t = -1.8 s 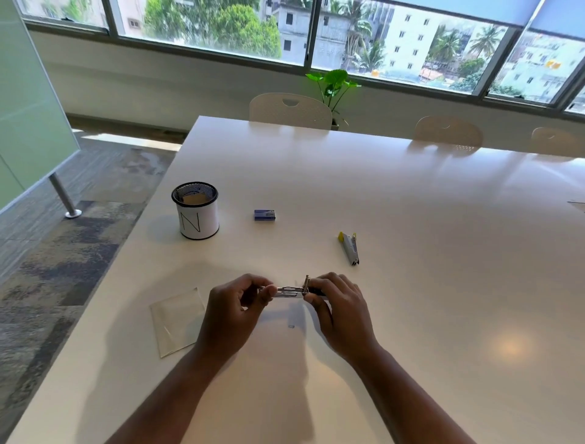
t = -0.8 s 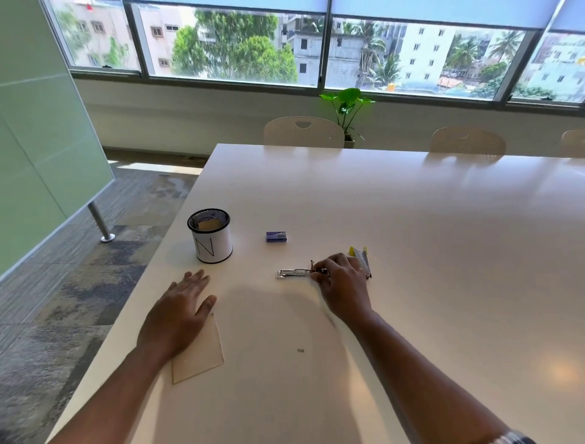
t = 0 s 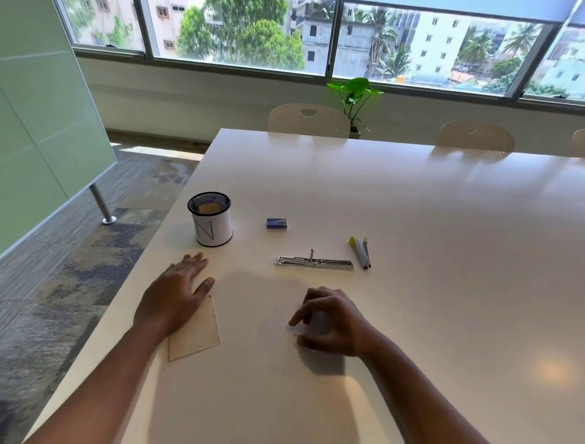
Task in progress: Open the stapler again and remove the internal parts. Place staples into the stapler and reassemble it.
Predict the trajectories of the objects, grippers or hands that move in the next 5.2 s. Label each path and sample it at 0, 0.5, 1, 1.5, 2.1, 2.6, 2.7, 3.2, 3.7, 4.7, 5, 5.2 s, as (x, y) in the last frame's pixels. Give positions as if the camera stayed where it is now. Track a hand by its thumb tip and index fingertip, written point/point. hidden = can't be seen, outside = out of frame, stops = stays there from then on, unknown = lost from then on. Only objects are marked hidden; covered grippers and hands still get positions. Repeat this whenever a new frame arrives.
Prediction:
silver metal stapler: (314, 263) (314, 263) (314, 263) (314, 263) (314, 263) (314, 263) (313, 252) (318, 284) (326, 374) (327, 386) stops
tiny staple fragment: (296, 333) (294, 329) (251, 260) hidden hidden hidden hidden hidden hidden hidden hidden hidden
left hand: (209, 278)/(205, 257) (210, 277)/(205, 258) (210, 278)/(205, 257) (209, 277)/(204, 256) (209, 277)/(203, 255) (279, 269)/(274, 247) (284, 267)/(278, 246) (282, 291)/(283, 281) (283, 386)/(285, 367) (273, 280)/(272, 265) (274, 249)/(267, 230) (275, 232)/(266, 212)
right hand: (294, 337)/(292, 322) (296, 329)/(294, 324) (252, 259)/(251, 257) (218, 199)/(220, 199) (269, 203)/(268, 206) (331, 268)/(327, 251) (330, 268)/(324, 254) (337, 292)/(330, 280) (345, 377)/(336, 365) (315, 275)/(312, 270) (293, 238)/(296, 228) (286, 227)/(290, 214)

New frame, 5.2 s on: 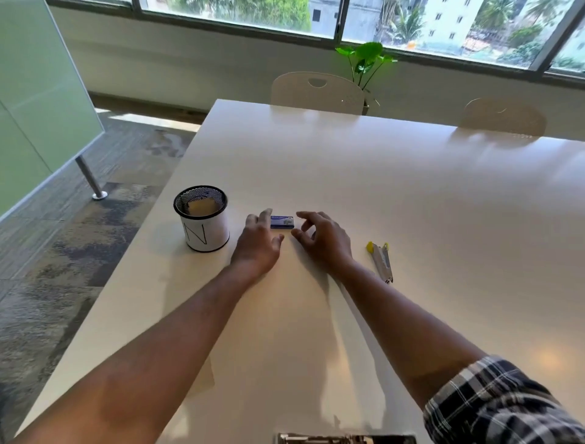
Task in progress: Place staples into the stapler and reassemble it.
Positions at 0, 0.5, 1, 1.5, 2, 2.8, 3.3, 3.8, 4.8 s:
small blue staple box: (282, 222) (288, 237) (310, 327) (317, 366) (316, 361) stops
short strip of staples: hidden hidden hidden (339, 368) (339, 364) (342, 361) (345, 411) stops
left hand: (280, 235)/(270, 210) (285, 243)/(281, 229) (303, 336)/(302, 312) (306, 377)/(307, 346) (303, 375)/(303, 344) (306, 374)/(305, 343) (304, 370)/(304, 340) (305, 368)/(305, 338) (312, 377)/(307, 342)
right hand: (293, 228)/(298, 211) (301, 243)/(301, 229) (333, 338)/(330, 318) (351, 375)/(353, 357) (355, 370)/(355, 350) (344, 368)/(346, 354) (354, 402)/(345, 383) (354, 357)/(348, 341) (348, 362)/(341, 345)

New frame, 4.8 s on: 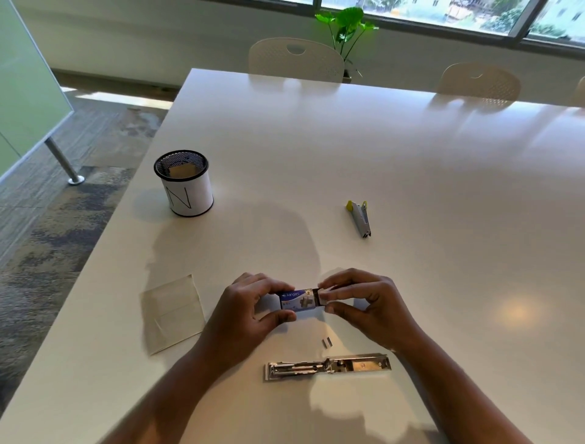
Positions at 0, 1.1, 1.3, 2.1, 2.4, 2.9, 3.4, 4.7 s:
small blue staple box: (301, 299) (301, 302) (299, 292) (260, 180) (255, 181) stops
short strip of staples: (327, 343) (327, 343) (327, 343) (327, 343) (327, 343) (327, 343) (327, 343) (341, 312)
left hand: (296, 313)/(292, 286) (295, 307)/(292, 282) (297, 303)/(291, 278) (262, 242)/(246, 211) (261, 242)/(246, 211) (259, 244)/(247, 214) (258, 276)/(255, 253) (286, 376)/(273, 363)
right hand: (329, 302)/(322, 288) (317, 312)/(317, 289) (312, 301)/(310, 273) (269, 183)/(269, 175) (262, 182)/(265, 165) (308, 256)/(303, 246) (325, 340)/(317, 327) (346, 307)/(344, 302)

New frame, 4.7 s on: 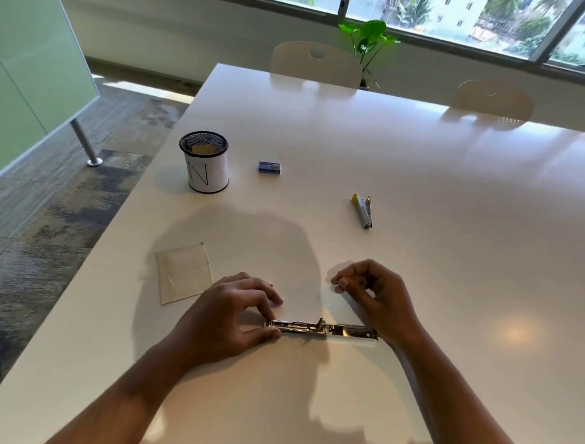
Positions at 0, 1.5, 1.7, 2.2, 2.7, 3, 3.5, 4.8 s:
silver metal stapler: (323, 330) (314, 320) (315, 321) (304, 322) (293, 326) (293, 322) (297, 321) (296, 325)
short strip of staples: (337, 287) (298, 323) (300, 322) (300, 322) (291, 326) (286, 321) (293, 319) (289, 323)
left hand: (282, 333)/(271, 322) (279, 332)/(270, 318) (280, 334)/(271, 319) (278, 333)/(270, 320) (276, 332)/(269, 320) (274, 332)/(267, 321) stops
right hand: (341, 282)/(341, 277) (299, 323)/(301, 315) (301, 325)/(300, 316) (298, 323)/(310, 318) (291, 333)/(293, 330) (292, 339)/(289, 319) (295, 308)/(279, 312) (294, 318)/(288, 324)

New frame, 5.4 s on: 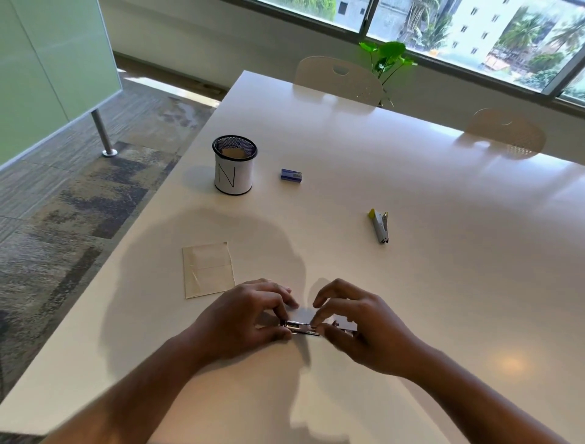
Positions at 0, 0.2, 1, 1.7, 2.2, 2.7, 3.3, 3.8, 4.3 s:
silver metal stapler: (318, 330) (322, 330) (317, 332) (326, 332) (326, 332) (313, 332) (335, 334) (320, 328) (308, 322)
short strip of staples: (314, 328) (311, 329) (299, 328) hidden hidden hidden hidden hidden hidden
left hand: (292, 335)/(287, 322) (293, 335)/(290, 322) (291, 333)/(288, 321) (293, 336)/(287, 324) (294, 334)/(288, 322) (292, 338)/(288, 323) (292, 338)/(290, 322) (295, 330)/(293, 314) (293, 327)/(295, 307)
right hand: (320, 327)/(312, 323) (317, 333)/(311, 332) (304, 328)/(304, 328) (331, 310)/(327, 307) (294, 321)/(301, 311) (314, 318)/(312, 312) (366, 347)/(368, 329) (332, 345)/(342, 323) (296, 346)/(302, 303)

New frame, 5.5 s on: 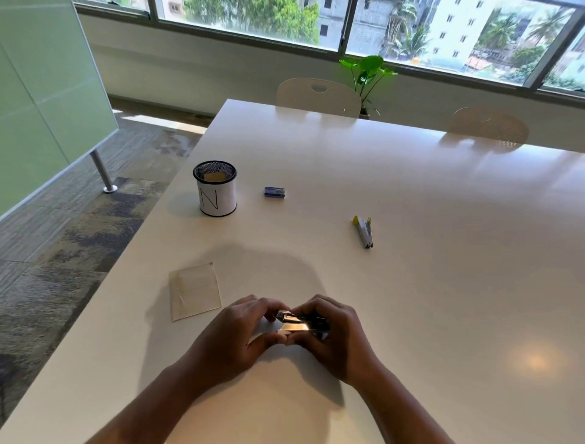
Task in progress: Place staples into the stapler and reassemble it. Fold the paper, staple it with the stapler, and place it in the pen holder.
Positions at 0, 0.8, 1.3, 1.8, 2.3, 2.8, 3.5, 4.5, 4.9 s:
silver metal stapler: (300, 323) (298, 324) (301, 325) (303, 325) (329, 303) (330, 283) (328, 284) (336, 289) (336, 289)
beige square paper: (195, 291) (195, 291) (195, 291) (195, 291) (195, 291) (195, 291) (195, 291) (226, 281) (264, 288)
left hand: (284, 333)/(286, 304) (280, 333)/(284, 305) (281, 334)/(284, 307) (287, 333)/(286, 306) (283, 329)/(284, 292) (276, 305)/(272, 268) (226, 279)/(240, 267) (221, 291)/(217, 275) (258, 277)/(246, 255)
right hand: (285, 332)/(292, 310) (285, 333)/(292, 313) (286, 331)/(292, 314) (287, 331)/(293, 311) (320, 311)/(323, 291) (317, 291)/(321, 273) (315, 282)/(320, 271) (229, 288)/(239, 272) (275, 289)/(292, 257)

